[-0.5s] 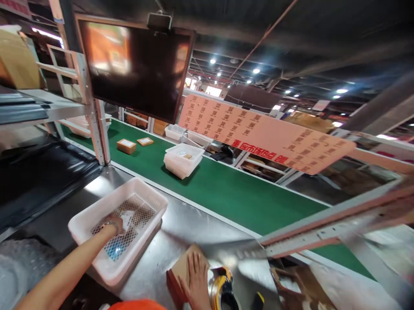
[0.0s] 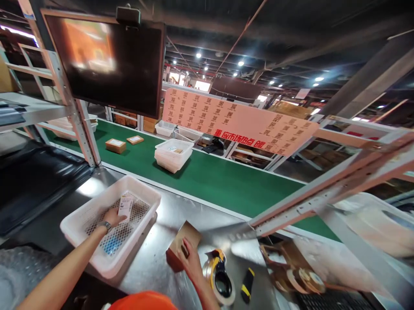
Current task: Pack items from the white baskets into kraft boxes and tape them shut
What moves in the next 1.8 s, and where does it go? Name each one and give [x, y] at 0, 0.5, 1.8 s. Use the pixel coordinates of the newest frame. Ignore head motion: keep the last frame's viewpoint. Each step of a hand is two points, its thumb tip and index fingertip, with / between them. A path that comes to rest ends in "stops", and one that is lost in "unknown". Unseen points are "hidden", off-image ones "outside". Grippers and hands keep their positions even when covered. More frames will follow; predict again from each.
small kraft box: [183, 245] [191, 241] [191, 241]
white printed shipping label: [125, 208] [172, 236] [184, 260]
left hand: [130, 217]/[125, 215] [183, 249]/[177, 251] [190, 257]/[186, 267]
right hand: [177, 248]/[179, 239] [190, 254]/[184, 260] [186, 255]/[185, 267]

